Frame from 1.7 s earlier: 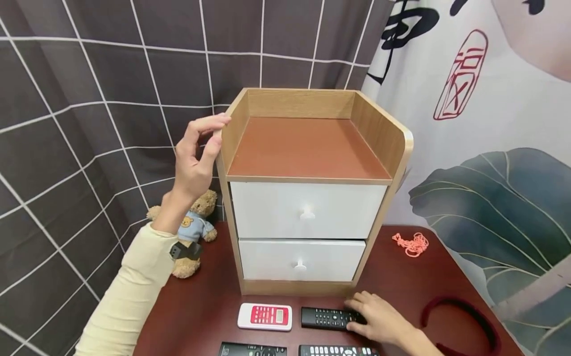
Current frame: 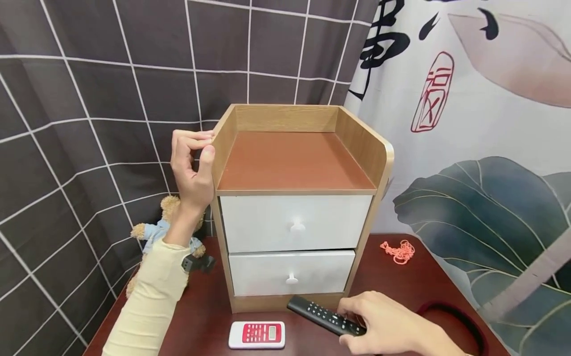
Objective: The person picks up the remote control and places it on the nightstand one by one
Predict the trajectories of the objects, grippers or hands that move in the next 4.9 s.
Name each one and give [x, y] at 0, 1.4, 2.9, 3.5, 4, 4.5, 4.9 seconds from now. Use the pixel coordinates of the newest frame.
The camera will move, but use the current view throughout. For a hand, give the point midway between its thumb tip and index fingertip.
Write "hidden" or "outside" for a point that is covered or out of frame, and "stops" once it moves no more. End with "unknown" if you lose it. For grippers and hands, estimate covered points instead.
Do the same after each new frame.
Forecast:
black remote with small buttons: [327, 317] [309, 142] [325, 143] [331, 150] stops
right hand: [347, 338] [325, 156] [331, 148] [324, 174] [325, 252] [329, 318] outside

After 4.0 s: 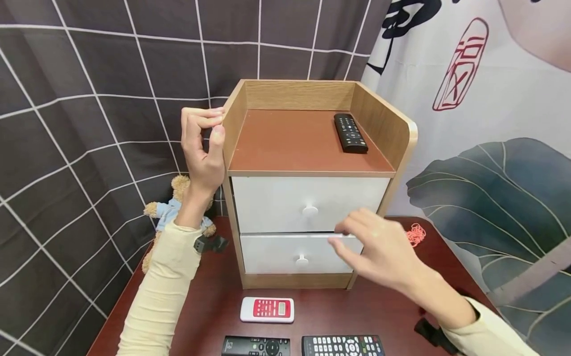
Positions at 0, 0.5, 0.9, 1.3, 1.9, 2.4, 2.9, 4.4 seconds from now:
black remote with white and colored buttons: [343, 347] [343, 347] [343, 347] [340, 345] [337, 345] [329, 341] [330, 322] [356, 167]
right hand: [340, 239] [340, 303] [354, 342] [360, 350] [357, 354] [349, 355] [348, 338] [370, 184]

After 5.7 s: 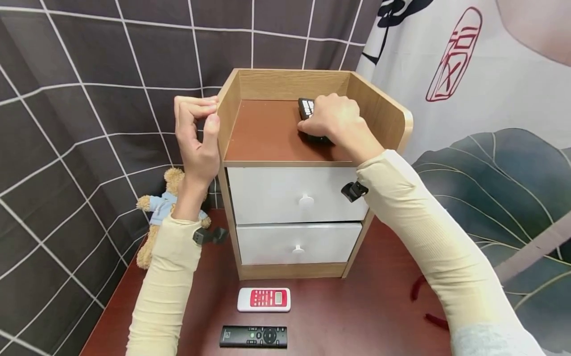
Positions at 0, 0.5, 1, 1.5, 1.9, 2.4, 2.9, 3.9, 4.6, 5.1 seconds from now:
right hand: [318, 122] [318, 118] [321, 113] [299, 174] [297, 215] [292, 271] [286, 299] [275, 305] [276, 311] [276, 313]

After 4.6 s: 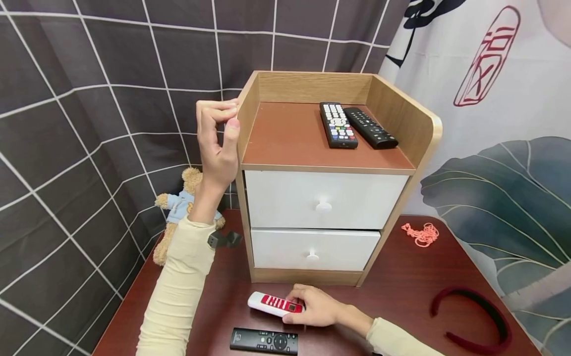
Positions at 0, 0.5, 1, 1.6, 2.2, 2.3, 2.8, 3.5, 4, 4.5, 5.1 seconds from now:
white and red remote: [276, 306] [276, 306] [284, 299] [298, 236] [315, 191] [317, 178] [303, 111] [295, 116] [302, 124] stops
right hand: [288, 316] [288, 319] [296, 308] [313, 246] [331, 193] [330, 178] [313, 121] [298, 119] [288, 138] [272, 313] [276, 342]

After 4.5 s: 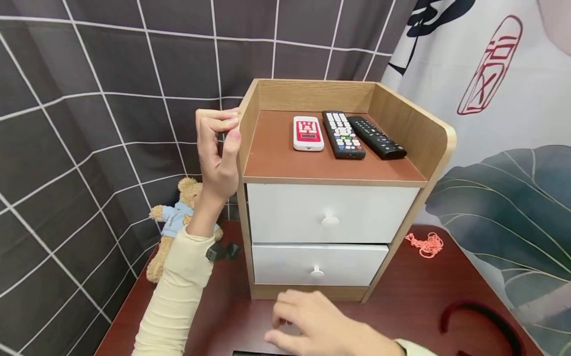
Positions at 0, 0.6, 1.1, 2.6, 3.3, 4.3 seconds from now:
black remote with round direction pad: [262, 354] outside outside [334, 184] hidden [278, 136]
right hand: [277, 336] outside outside [342, 185] [270, 127] [351, 87]

